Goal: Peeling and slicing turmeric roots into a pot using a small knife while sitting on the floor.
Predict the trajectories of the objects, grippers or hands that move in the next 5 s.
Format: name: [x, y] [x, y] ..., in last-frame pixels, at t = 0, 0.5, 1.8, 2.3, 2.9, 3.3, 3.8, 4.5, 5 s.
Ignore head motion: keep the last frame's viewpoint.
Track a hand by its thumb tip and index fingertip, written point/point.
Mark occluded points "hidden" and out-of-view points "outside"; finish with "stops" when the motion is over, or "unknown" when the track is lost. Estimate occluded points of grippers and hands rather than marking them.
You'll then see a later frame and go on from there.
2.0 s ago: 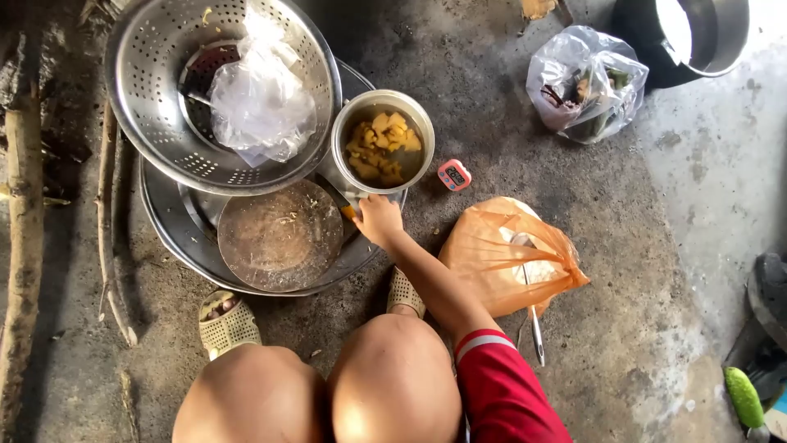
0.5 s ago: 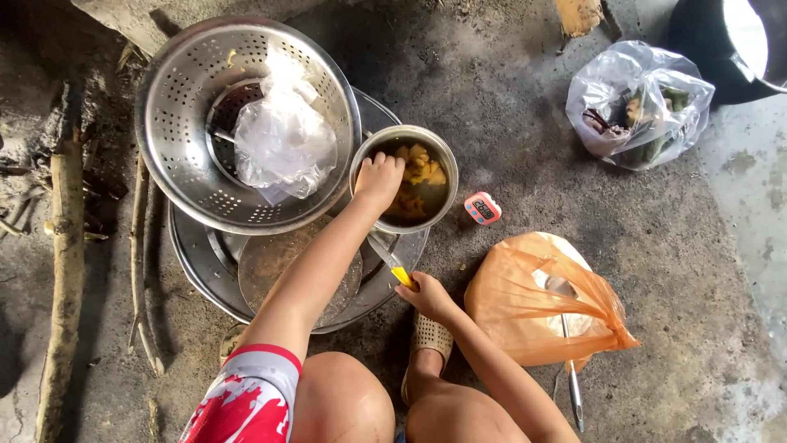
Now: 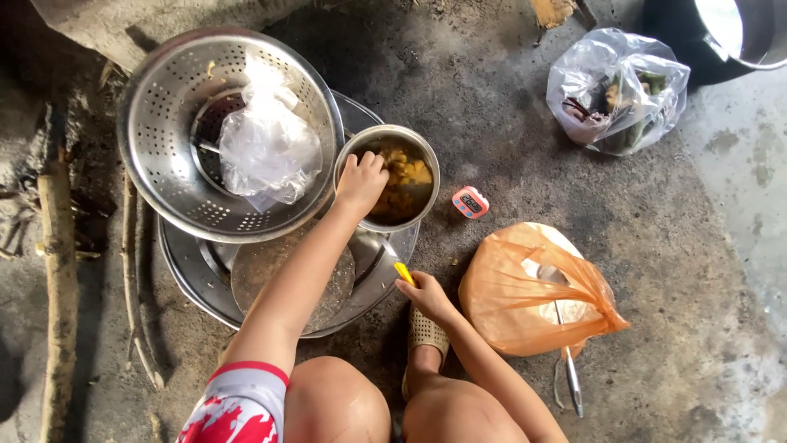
small knife with yellow handle: [396, 261] [388, 268] [366, 264] [315, 296] [328, 305] [342, 312] [356, 332] [341, 305] [360, 315]
knobby turmeric root: hidden [354, 171] [289, 280] [251, 301] [243, 325] [233, 329] [233, 370] [235, 327] [241, 353]
left hand: [375, 179]/[376, 179] [363, 173]/[349, 164] [290, 289]/[282, 283] [261, 316]/[251, 299] [242, 337]/[252, 319] [225, 341]/[237, 318] [226, 380]/[235, 355] [233, 346]/[238, 329] [238, 365]/[239, 344]
right hand: [395, 284]/[403, 289] [392, 288]/[386, 294] [373, 286]/[366, 272] [335, 329]/[329, 299] [344, 340]/[337, 307] [364, 343]/[354, 309] [376, 341]/[370, 322] [363, 329]/[354, 304] [381, 330]/[372, 310]

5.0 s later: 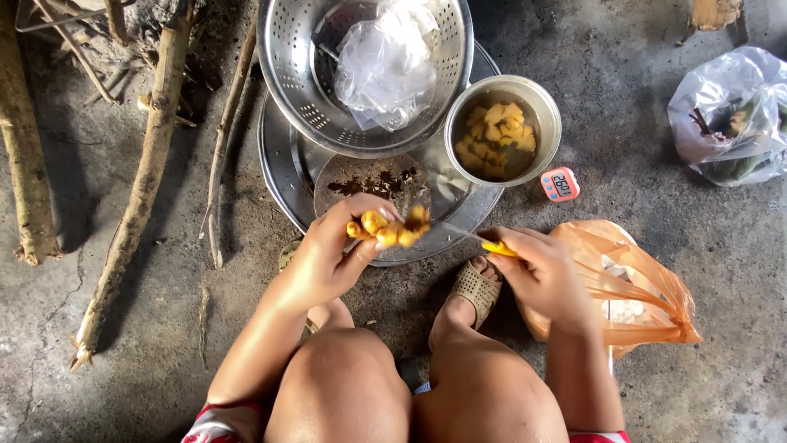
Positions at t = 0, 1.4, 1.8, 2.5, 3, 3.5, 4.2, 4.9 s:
small knife with yellow handle: [473, 237] [470, 237] [474, 238] [498, 189] [463, 171] [453, 173] [468, 157] [456, 170]
left hand: [383, 237]/[389, 219] [381, 222]/[381, 207] [385, 220]/[386, 206] [384, 223]/[386, 209] [389, 226]/[389, 211] [393, 228]/[395, 215] [396, 237]/[400, 207] [404, 242]/[401, 215]
right hand: [491, 258]/[486, 237] [498, 255]/[490, 231] [496, 255]/[492, 232] [485, 234]/[498, 199] [429, 218]/[460, 166] [439, 209]/[467, 158] [435, 210]/[457, 166] [435, 213]/[464, 158]

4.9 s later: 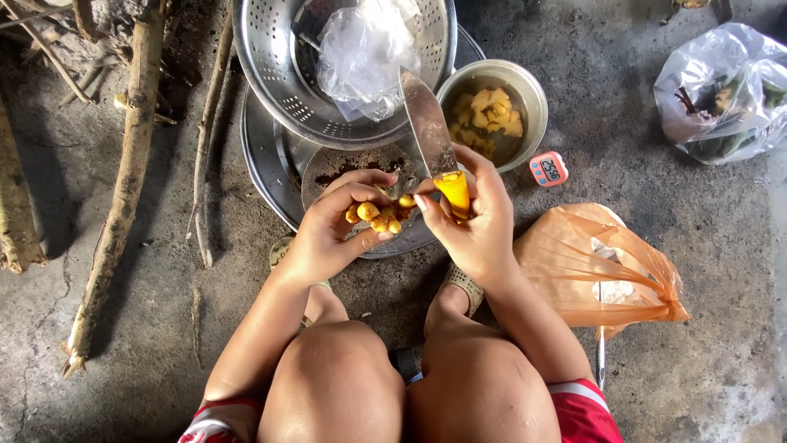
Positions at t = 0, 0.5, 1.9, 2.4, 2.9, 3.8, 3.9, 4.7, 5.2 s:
small knife with yellow handle: [440, 156] [444, 151] [438, 153] [451, 163] [427, 220] [430, 217] [430, 215] [441, 168] [456, 159]
knobby turmeric root: [380, 213] [377, 214] [374, 222] [372, 221] [367, 234] [371, 233] [373, 233] [394, 224] [402, 224]
left hand: [391, 232]/[386, 204] [392, 232]/[388, 204] [386, 237]/[383, 212] [380, 235]/[378, 214] [380, 236]/[373, 221] [382, 232]/[378, 225] [381, 231]/[377, 225] [395, 229]/[405, 216] [362, 222]/[371, 156]
right hand: [421, 201]/[448, 144] [422, 203]/[451, 142] [415, 207]/[429, 171] [456, 200]/[445, 186] [450, 235]/[449, 231] [456, 227]/[451, 233] [458, 225]/[452, 232] [419, 216]/[425, 213] [425, 219]/[434, 197]

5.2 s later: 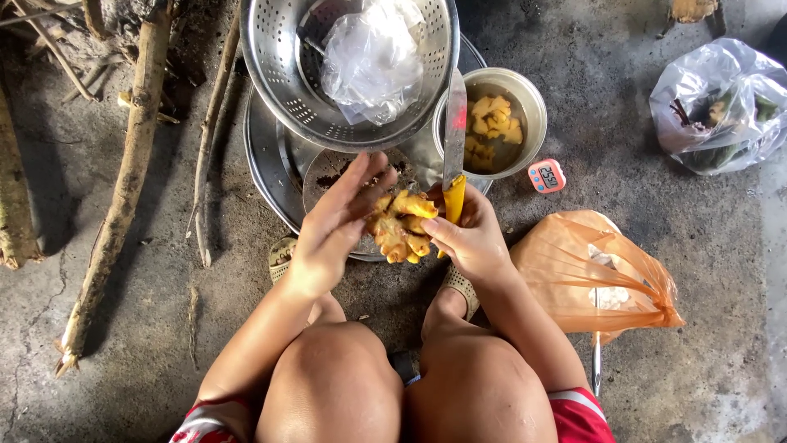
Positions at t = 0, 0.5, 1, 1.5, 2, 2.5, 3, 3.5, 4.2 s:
small knife with yellow handle: [454, 162] [420, 174] [413, 178] [408, 183] [405, 186] [441, 168] [393, 203] [393, 203] [404, 202]
knobby turmeric root: [401, 225] [372, 200] [368, 197] [367, 196] [361, 194] [357, 189] [361, 192] stops
left hand: [361, 223]/[371, 158] [378, 209]/[374, 189] [375, 209]/[365, 185] [377, 205]/[367, 183] [370, 203]/[358, 182] [364, 199]/[354, 180] [362, 208]/[356, 192] [362, 214]/[357, 199] [362, 217]/[352, 186]
right hand: [423, 221]/[432, 200] [436, 201]/[429, 202] [434, 203]/[428, 209] [427, 207]/[422, 211] [427, 212]/[423, 214] [453, 195]/[445, 202] [416, 226]/[416, 189] [419, 229]/[419, 192] [425, 228]/[427, 189]

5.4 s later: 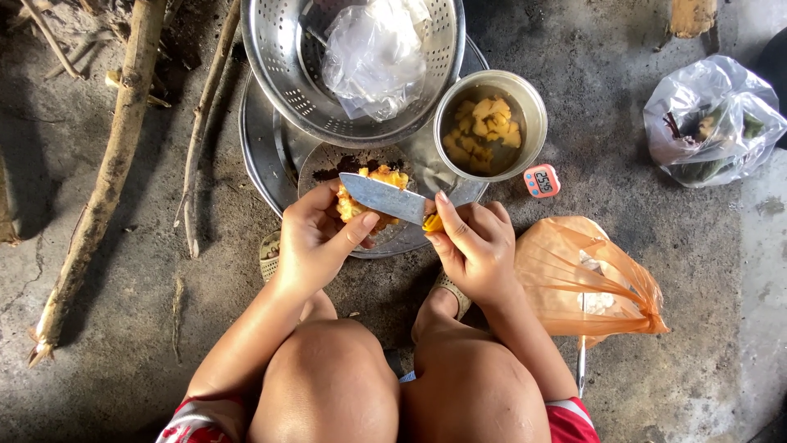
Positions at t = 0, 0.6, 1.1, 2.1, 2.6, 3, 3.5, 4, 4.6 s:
small knife with yellow handle: [408, 207] [430, 192] [427, 214] [452, 177] [434, 230] [427, 233] [428, 241] [430, 219] [438, 237]
knobby turmeric root: [373, 196] [362, 198] [366, 200] [386, 214] [392, 227] [384, 218] [385, 220] [382, 213] [384, 223]
left hand: [370, 219]/[363, 193] [358, 213]/[353, 185] [366, 218]/[360, 187] [376, 223]/[382, 186] [375, 233]/[391, 189] [373, 230]/[383, 188] [372, 234]/[381, 192] [379, 226]/[377, 181] [379, 237]/[383, 194]
right hand: [429, 233]/[433, 195] [448, 222]/[454, 185] [456, 237]/[442, 197] [455, 197]/[443, 205] [463, 247]/[452, 234] [435, 250]/[447, 211] [435, 253]/[436, 217] [432, 233]/[437, 199] [445, 241]/[446, 211]

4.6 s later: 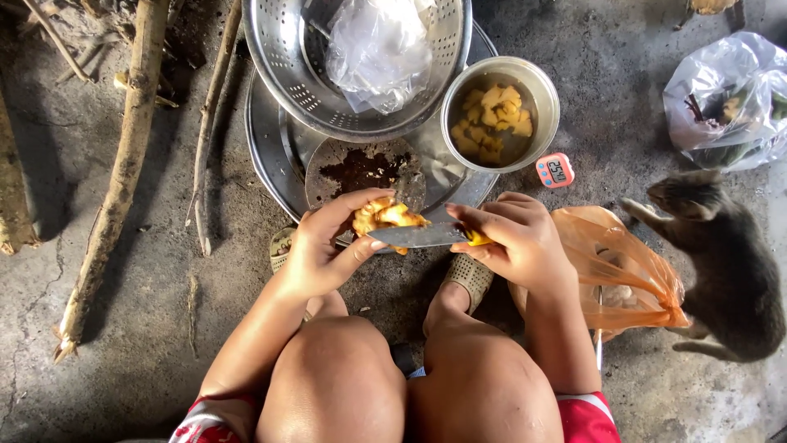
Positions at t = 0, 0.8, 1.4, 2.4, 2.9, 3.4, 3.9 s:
small knife with yellow handle: [443, 234] [440, 188] [416, 217] [412, 230] [437, 189] [433, 195] [411, 212]
knobby turmeric root: [387, 220] [378, 194] [380, 208] [374, 223] [370, 232] [372, 229] [368, 219]
left hand: [382, 235]/[386, 191] [362, 203]/[365, 167] [353, 191]/[380, 166] [361, 186]/[399, 181] [366, 196]/[398, 194] [367, 191]/[390, 199] [347, 184]/[376, 180]
right hand: [450, 238]/[451, 207] [439, 215]/[443, 187] [425, 238]/[422, 209] [414, 239]/[419, 206] [443, 216]/[447, 179] [442, 224]/[433, 214] [427, 238]/[420, 225]

